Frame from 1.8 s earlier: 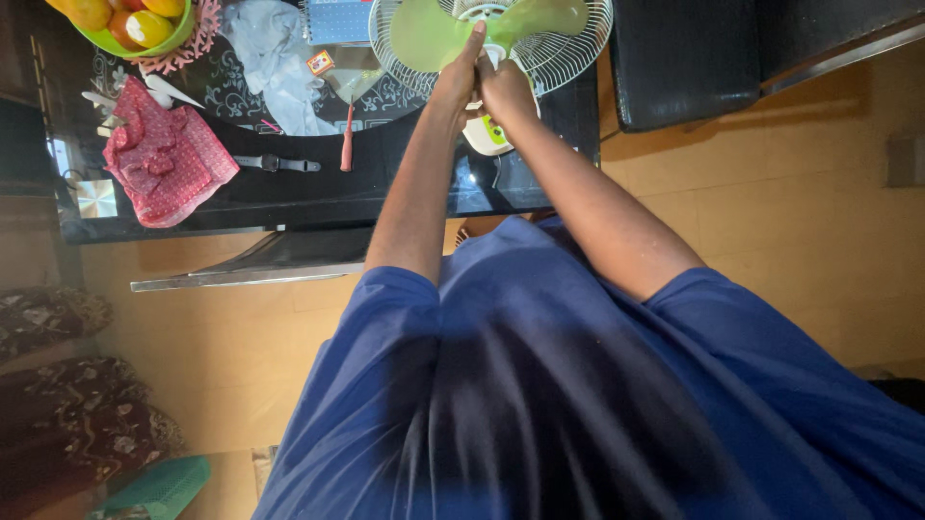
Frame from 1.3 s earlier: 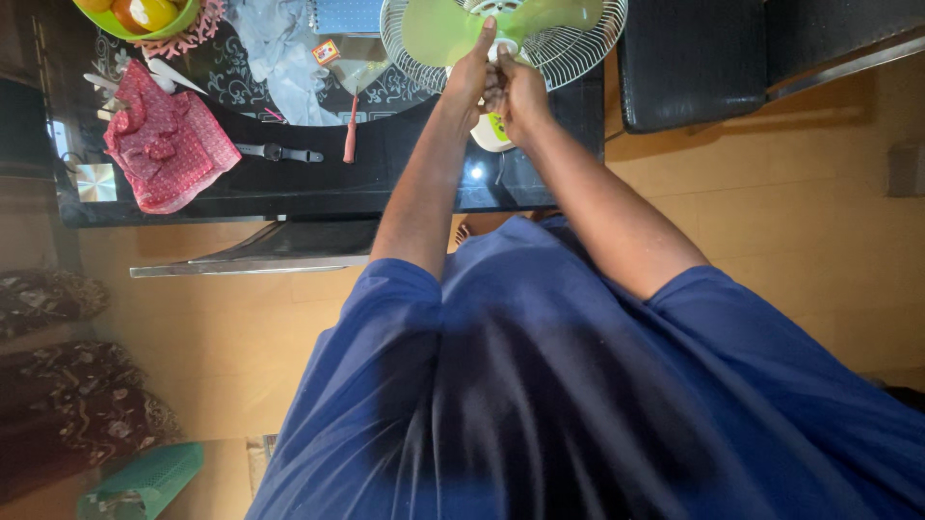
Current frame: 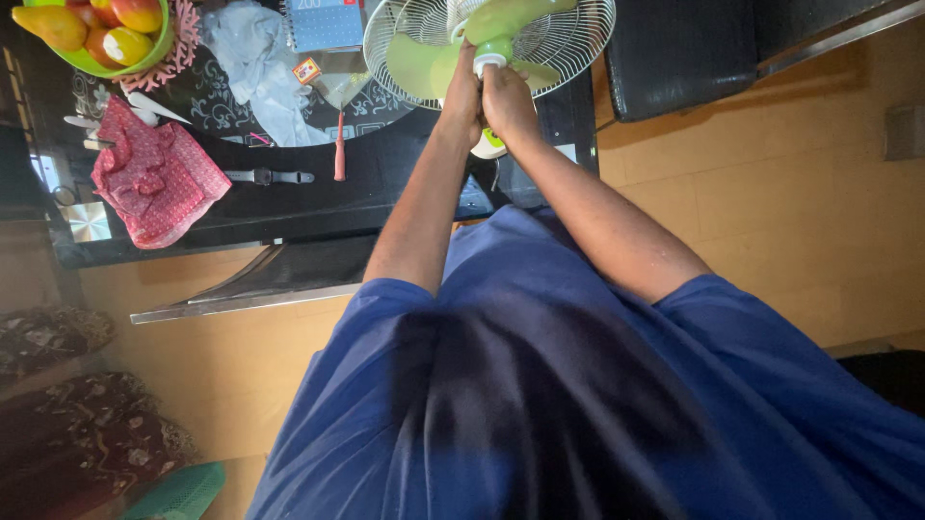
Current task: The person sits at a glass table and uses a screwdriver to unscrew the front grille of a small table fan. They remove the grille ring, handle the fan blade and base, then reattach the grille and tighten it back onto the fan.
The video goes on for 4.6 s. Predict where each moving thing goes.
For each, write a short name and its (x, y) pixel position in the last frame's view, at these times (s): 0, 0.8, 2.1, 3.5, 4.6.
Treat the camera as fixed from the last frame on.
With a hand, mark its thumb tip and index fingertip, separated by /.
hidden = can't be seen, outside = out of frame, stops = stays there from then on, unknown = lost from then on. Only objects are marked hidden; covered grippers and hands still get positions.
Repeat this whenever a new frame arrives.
left hand: (470, 14)/(518, 29) outside/(521, 21) (468, 24)/(447, 20) (475, 25)/(475, 24) (480, 16)/(506, 67)
right hand: (482, 45)/(479, 66) (487, 44)/(473, 79) (468, 50)/(473, 71) (474, 61)/(499, 65) (477, 44)/(488, 66)

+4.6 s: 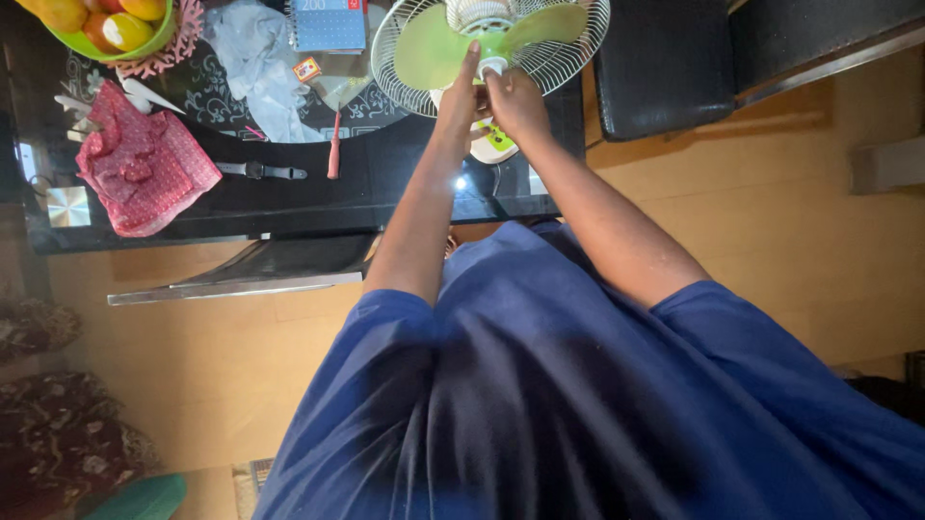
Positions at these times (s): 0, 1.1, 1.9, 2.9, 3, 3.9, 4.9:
white table fan with green blades: (491, 40) (487, 43) (480, 46) (466, 51) (466, 53) (488, 49) (494, 50)
white fan blade cap: (493, 66) (489, 65) (486, 73) (478, 78) (475, 80) (496, 78) (499, 75)
left hand: (479, 28)/(502, 80) (484, 3)/(514, 36) (480, 21)/(491, 44) (444, 40)/(490, 81) (447, 43)/(493, 81) (491, 25)/(505, 62) (489, 24)/(510, 65)
right hand: (476, 54)/(485, 76) (469, 74)/(497, 74) (464, 77)/(484, 95) (466, 62)/(456, 95) (463, 66)/(451, 99) (477, 80)/(502, 92) (491, 49)/(479, 78)

